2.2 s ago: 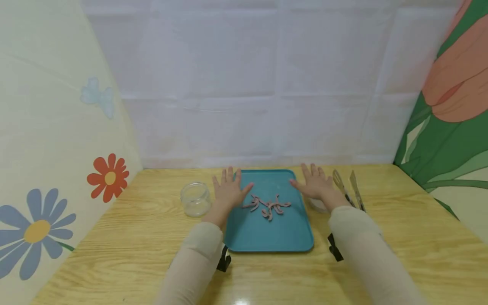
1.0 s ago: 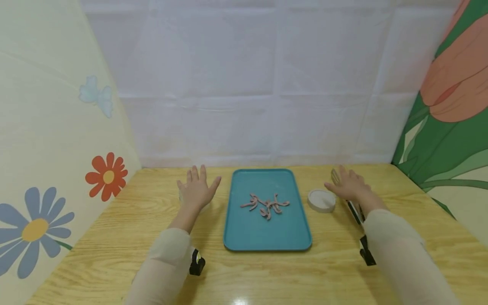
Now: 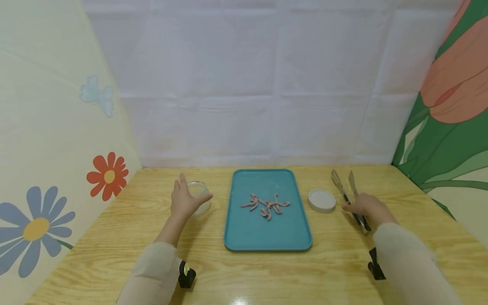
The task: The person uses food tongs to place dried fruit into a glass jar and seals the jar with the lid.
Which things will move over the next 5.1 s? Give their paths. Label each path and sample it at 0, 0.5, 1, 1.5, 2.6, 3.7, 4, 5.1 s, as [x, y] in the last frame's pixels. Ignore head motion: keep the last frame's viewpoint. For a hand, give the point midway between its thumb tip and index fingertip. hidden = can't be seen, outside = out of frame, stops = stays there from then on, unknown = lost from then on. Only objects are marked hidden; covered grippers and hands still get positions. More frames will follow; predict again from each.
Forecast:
metal food tongs: [350, 197] [349, 197] [347, 197] [346, 196] [346, 196] [351, 176] [342, 171] [295, 181]

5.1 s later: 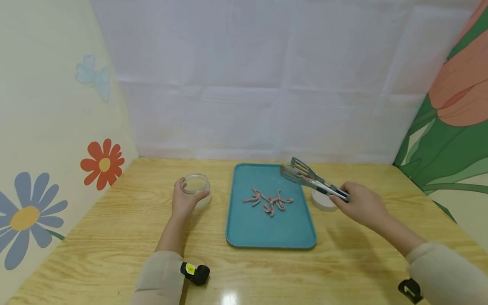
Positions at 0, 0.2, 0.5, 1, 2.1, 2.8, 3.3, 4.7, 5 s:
metal food tongs: [316, 182] [314, 185] [305, 194] [296, 212] [296, 215] [299, 198] [294, 173] [227, 173] [222, 179]
pink dried fruit strip: [266, 209] [266, 209] [266, 209] [266, 209] [267, 207] [270, 186] [267, 158] [201, 161] [196, 169]
right hand: [327, 198] [324, 202] [319, 212] [309, 225] [310, 227] [313, 213] [307, 190] [239, 187] [233, 193]

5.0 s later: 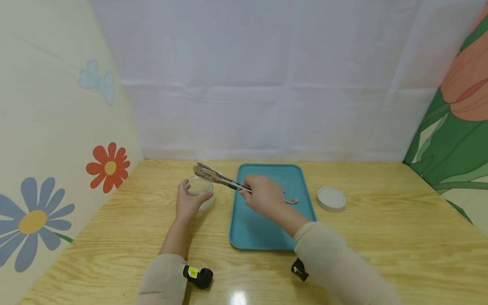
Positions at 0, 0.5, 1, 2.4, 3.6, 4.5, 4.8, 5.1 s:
metal food tongs: [224, 180] [223, 184] [223, 181] [267, 167] [280, 197] [282, 201] stops
right hand: [235, 194] [234, 197] [234, 195] [281, 181] [292, 207] [294, 211] stops

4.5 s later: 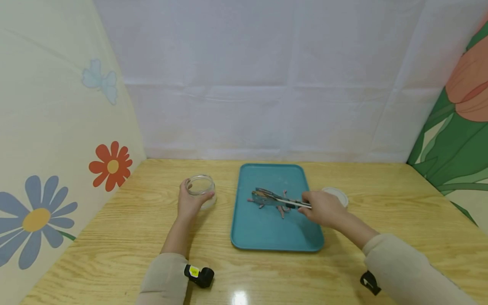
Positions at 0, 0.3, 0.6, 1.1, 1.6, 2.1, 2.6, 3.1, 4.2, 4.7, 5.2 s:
metal food tongs: [283, 201] [283, 201] [283, 201] [285, 187] [285, 164] [266, 160] [244, 165] [230, 179] [228, 189] [228, 188] [241, 177]
pink dried fruit strip: [254, 200] [255, 199] [255, 199] [257, 183] [254, 155] [234, 148] [213, 150] [200, 162] [201, 178] hidden hidden
right hand: [295, 211] [296, 211] [296, 211] [298, 199] [296, 179] [276, 175] [254, 182] [240, 194] [237, 205] [239, 204] [252, 194]

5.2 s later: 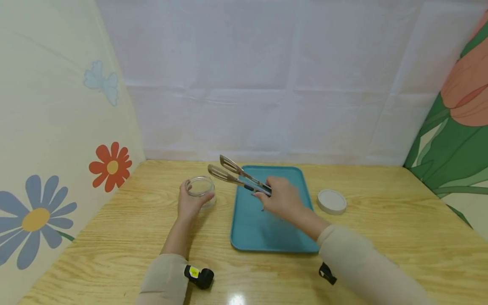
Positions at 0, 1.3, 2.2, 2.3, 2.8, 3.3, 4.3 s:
metal food tongs: [242, 178] [276, 191] [285, 201] stops
right hand: [252, 195] [288, 205] [296, 215] stops

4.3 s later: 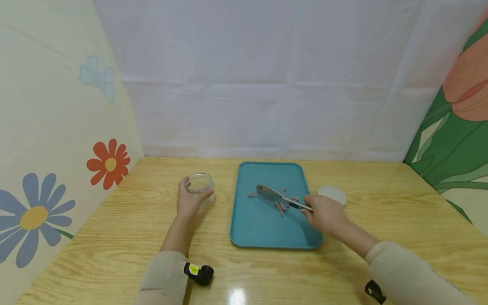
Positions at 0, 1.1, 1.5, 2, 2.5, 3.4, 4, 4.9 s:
metal food tongs: [285, 199] [283, 170] [271, 160] [246, 163] [229, 174] [226, 184] [226, 178] [252, 160]
pink dried fruit strip: [255, 195] [251, 162] [237, 150] [213, 151] [196, 162] [199, 181] hidden hidden
right hand: [298, 213] [294, 185] [280, 176] [256, 178] [239, 187] [235, 196] [236, 193] [263, 176]

